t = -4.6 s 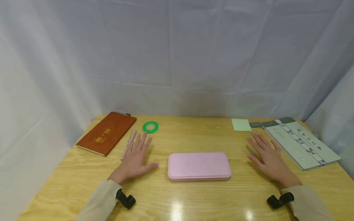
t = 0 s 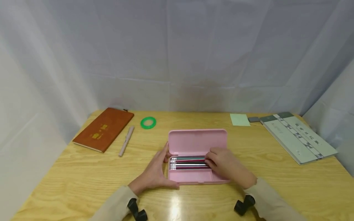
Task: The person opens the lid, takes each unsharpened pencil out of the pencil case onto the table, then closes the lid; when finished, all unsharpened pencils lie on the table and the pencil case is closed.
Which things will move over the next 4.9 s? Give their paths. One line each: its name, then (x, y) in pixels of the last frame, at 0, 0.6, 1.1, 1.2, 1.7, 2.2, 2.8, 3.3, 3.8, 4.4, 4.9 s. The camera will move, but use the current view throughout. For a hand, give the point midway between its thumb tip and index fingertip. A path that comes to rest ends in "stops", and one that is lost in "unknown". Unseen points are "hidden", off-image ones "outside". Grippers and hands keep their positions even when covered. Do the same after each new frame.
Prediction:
red pencil: (199, 161) (259, 163) (256, 162) stops
red pencil: hidden (198, 161) (198, 161) (198, 161) (198, 161) (222, 164) (258, 167) (256, 164) stops
dark blue pencil: hidden hidden hidden hidden hidden hidden (199, 161) (199, 161) (199, 162) (241, 163) (259, 172)
right hand: (202, 158) (258, 162) (221, 157) (211, 157) (196, 161) unknown

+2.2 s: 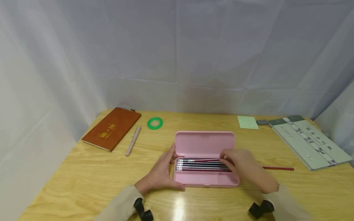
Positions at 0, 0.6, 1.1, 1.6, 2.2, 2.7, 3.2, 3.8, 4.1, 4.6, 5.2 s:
red pencil: (227, 167) (266, 172) (266, 168) stops
dark blue pencil: hidden (205, 164) (205, 164) (205, 164) (249, 167) (267, 177) (268, 172) (266, 169) stops
teal pencil: (205, 160) (205, 160) (205, 160) (205, 160) (205, 160) (205, 160) (205, 160) (204, 162) (206, 161) (255, 169) (270, 174)

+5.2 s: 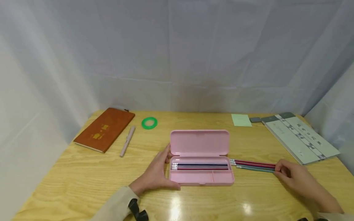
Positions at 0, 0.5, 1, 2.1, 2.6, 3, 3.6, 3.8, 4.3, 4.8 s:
teal pencil: (263, 170) (263, 165) (258, 164) stops
dark navy pencil: (200, 165) (200, 165) (200, 165) (199, 164) (200, 162) (243, 166) (259, 170) stops
right hand: (267, 170) (246, 163) (237, 164) (191, 163) (194, 162) (234, 165) (249, 168) (239, 164) (210, 164) (202, 164)

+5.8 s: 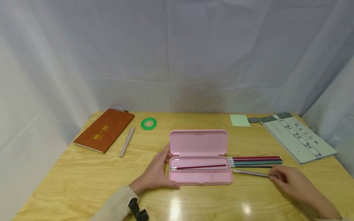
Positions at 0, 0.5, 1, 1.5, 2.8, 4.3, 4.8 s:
red pencil: (199, 167) (199, 167) (199, 167) (198, 165) (264, 172) (260, 171) (260, 171)
right hand: (260, 174) (246, 167) (210, 162) (192, 163) (247, 171) (205, 169) (206, 168)

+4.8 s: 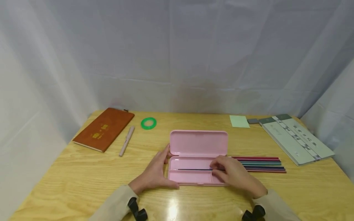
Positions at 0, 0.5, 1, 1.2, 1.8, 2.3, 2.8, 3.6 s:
pink pencil case: (200, 161) (200, 161) (200, 161) (200, 161) (200, 161) (200, 161) (200, 163) (200, 169)
dark navy pencil: (200, 169) (221, 165) (263, 179) (261, 178) (260, 174) stops
right hand: (206, 168) (226, 166) (267, 179) (263, 178) (257, 172) (225, 146) (224, 143) (215, 169)

